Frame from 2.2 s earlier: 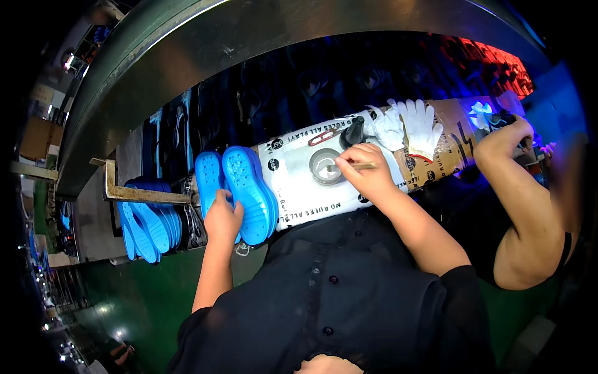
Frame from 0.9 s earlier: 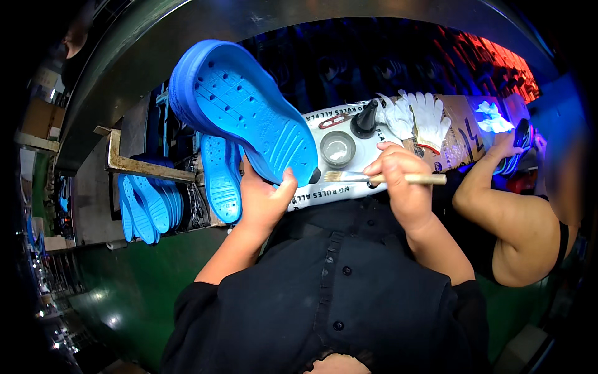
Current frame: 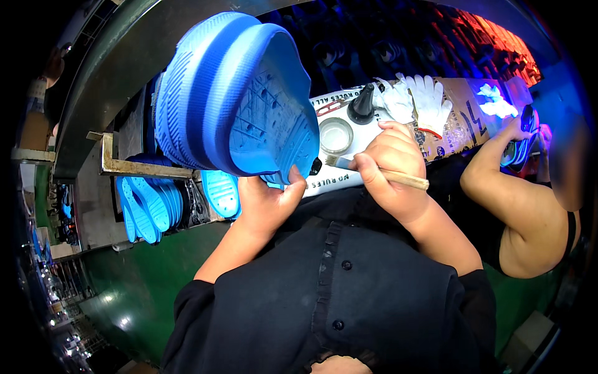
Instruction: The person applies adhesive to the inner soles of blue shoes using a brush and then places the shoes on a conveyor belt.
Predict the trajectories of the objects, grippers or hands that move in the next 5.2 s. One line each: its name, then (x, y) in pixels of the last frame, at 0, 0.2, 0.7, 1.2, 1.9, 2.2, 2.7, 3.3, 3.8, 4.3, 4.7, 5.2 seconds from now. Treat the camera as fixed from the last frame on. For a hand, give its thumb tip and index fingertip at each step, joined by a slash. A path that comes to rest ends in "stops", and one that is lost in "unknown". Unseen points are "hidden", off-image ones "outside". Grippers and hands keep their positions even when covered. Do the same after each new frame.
wooden-handled glue brush: (376, 172) (365, 182) (366, 185) (400, 198) (459, 174) (452, 173) (430, 162) (413, 159) (387, 175) (383, 178) (381, 182) (385, 184)
blue shoe sole: (238, 101) (245, 101) (249, 131) (300, 145) hidden hidden hidden hidden hidden hidden hidden hidden
blue shoe sole: (221, 193) (221, 193) (221, 193) (221, 193) (221, 193) (219, 181) (218, 167) (214, 157) (261, 99) (266, 95) (267, 95) (265, 100)
left hand: (294, 173)/(282, 151) (295, 174)/(284, 153) (302, 173)/(300, 157) (300, 170)/(296, 157) (425, 152)/(425, 109) unknown
right hand: (355, 159)/(365, 168) (344, 173)/(354, 177) (341, 178)/(354, 181) (343, 171)/(355, 177) (450, 152)/(440, 163) (453, 157)/(442, 166) (430, 145)/(417, 155) (411, 142)/(400, 155) (376, 158)/(374, 172) (366, 165)/(372, 173) (363, 174)/(373, 179) (367, 171)/(375, 181)

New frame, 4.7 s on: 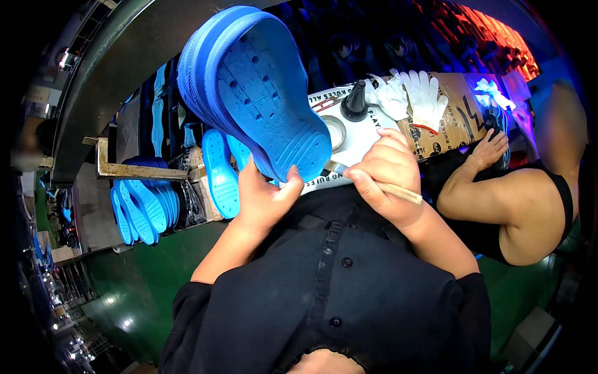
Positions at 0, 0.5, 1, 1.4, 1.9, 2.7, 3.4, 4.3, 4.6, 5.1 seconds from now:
wooden-handled glue brush: (372, 180) (376, 182) (385, 180) (435, 166) (458, 183) (410, 159) (345, 132) (377, 144) (362, 168) (360, 172)
blue shoe sole: (254, 95) (252, 101) (262, 99) (281, 98) hidden hidden hidden hidden hidden hidden
blue shoe sole: (239, 151) hidden hidden hidden hidden (246, 163) (253, 176) (227, 109) (237, 104) (238, 100)
left hand: (294, 169)/(283, 147) (297, 170)/(292, 152) (301, 169)/(293, 149) (267, 167)/(258, 122) unknown
right hand: (354, 172)/(364, 178) (357, 169)/(367, 179) (365, 166)/(369, 179) (441, 144)/(419, 156) (457, 163)/(445, 174) (409, 143)/(396, 156) (331, 128)/(338, 130) (376, 121)/(364, 140) (348, 153)/(347, 164) (344, 156)/(347, 166)

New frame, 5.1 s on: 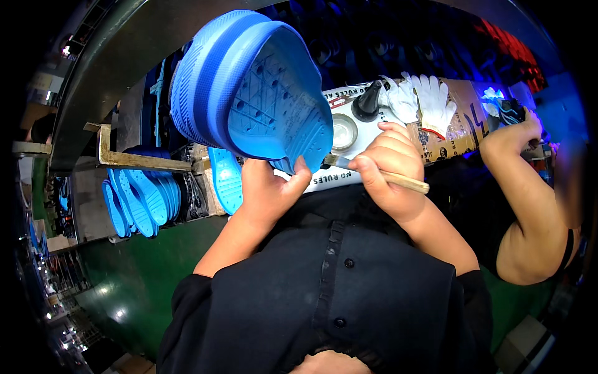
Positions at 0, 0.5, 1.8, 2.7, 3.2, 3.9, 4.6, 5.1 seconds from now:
wooden-handled glue brush: (377, 173) (375, 177) (430, 175) (449, 177) (428, 171) (416, 167) (411, 156) (397, 175)
blue shoe sole: (252, 92) (254, 89) (233, 81) hidden hidden hidden hidden hidden
blue shoe sole: (226, 180) (226, 180) (226, 180) (226, 180) (226, 180) (226, 180) (215, 148) (251, 89)
left hand: (300, 163)/(293, 141) (303, 162)/(294, 141) (288, 143)/(267, 106) (565, 171)/(550, 152) unknown
right hand: (362, 157)/(363, 166) (357, 167)/(365, 172) (413, 154)/(410, 166) (447, 162)/(438, 171) (428, 153)/(417, 167) (416, 148)/(405, 163) (413, 135)/(399, 152) (387, 159)/(380, 169)

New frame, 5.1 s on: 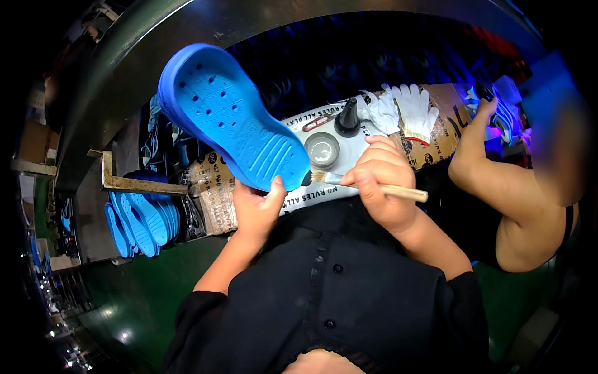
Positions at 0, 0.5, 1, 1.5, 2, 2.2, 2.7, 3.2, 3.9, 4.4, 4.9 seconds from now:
wooden-handled glue brush: (369, 185) (366, 188) (356, 193) (370, 194) (391, 187) (414, 185) (449, 197) (424, 176) (185, 195) (182, 195) (202, 205)
blue shoe sole: (234, 118) (245, 110) (238, 114) (242, 129) (209, 102) (288, 84) hidden hidden hidden hidden hidden
blue shoe sole: hidden hidden hidden hidden hidden hidden hidden hidden (165, 202) (172, 200) (192, 215)
blue shoe sole: hidden hidden hidden hidden hidden hidden hidden hidden (147, 219) (149, 219) (168, 244)
stack of blue shoe soles: hidden hidden hidden hidden hidden hidden hidden hidden (165, 211) (164, 213) (181, 233)
left hand: (279, 178)/(264, 160) (291, 185)/(284, 174) (292, 184)/(285, 176) (294, 184)/(288, 166) (285, 179)/(274, 158) (282, 186)/(269, 127) unknown
right hand: (357, 172)/(354, 181) (347, 177)/(356, 184) (338, 189)/(348, 190) (349, 183)/(352, 190) (379, 169)/(375, 182) (404, 167)/(399, 178) (448, 180)/(439, 188) (428, 160)/(412, 172) (189, 205)/(179, 193) (174, 209)/(185, 183) (194, 225)/(199, 201)

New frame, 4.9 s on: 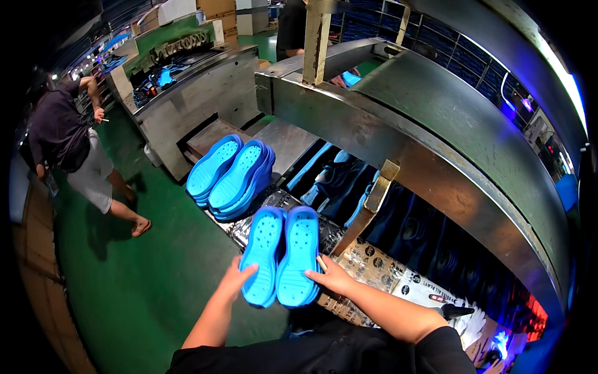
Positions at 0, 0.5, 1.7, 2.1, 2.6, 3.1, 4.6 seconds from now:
wooden-handled glue brush: (322, 265) (377, 295) (438, 320) (443, 326) (464, 342) (450, 351) (455, 360)
blue shoe sole: (299, 256) (353, 293) (360, 283) (372, 282) (427, 254) (437, 279) (412, 310)
blue shoe sole: (262, 255) (325, 310) (416, 299) (416, 299) (416, 299) (416, 299) hidden
stack of blue shoe soles: (282, 262) (341, 304) (414, 304) stops
left hand: (257, 265)/(249, 257) (318, 318)/(311, 305) (355, 314)/(351, 304) (374, 321)/(372, 303) (418, 317)/(420, 297) (423, 326)/(432, 318) (423, 325)/(438, 309)
right hand: (306, 273)/(316, 255) (365, 309)/(364, 288) (437, 315)/(434, 317) (443, 320)/(439, 322) (472, 335)/(461, 336) (452, 344)/(445, 346) (448, 344)/(448, 347)

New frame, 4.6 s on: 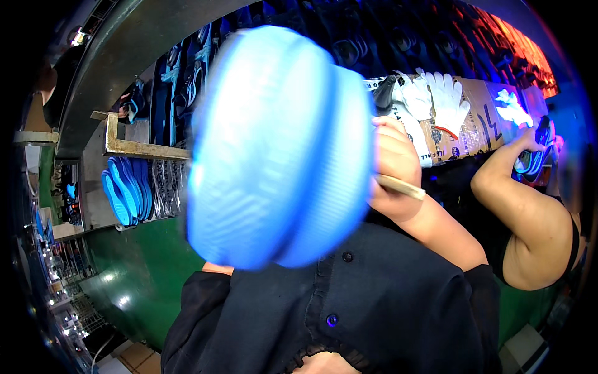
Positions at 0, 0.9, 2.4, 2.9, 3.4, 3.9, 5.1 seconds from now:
wooden-handled glue brush: (392, 183) (463, 185) (414, 151) (381, 173) (396, 176) (398, 179) (460, 187)
blue shoe sole: hidden hidden (231, 126) (258, 82) (270, 83) (265, 84) (480, 129)
right hand: (345, 166)/(356, 169) (465, 169)/(457, 176) (416, 131)/(400, 146) (363, 162)/(371, 170) (373, 167)/(381, 172) (378, 170)/(383, 176) (450, 167)/(444, 177)

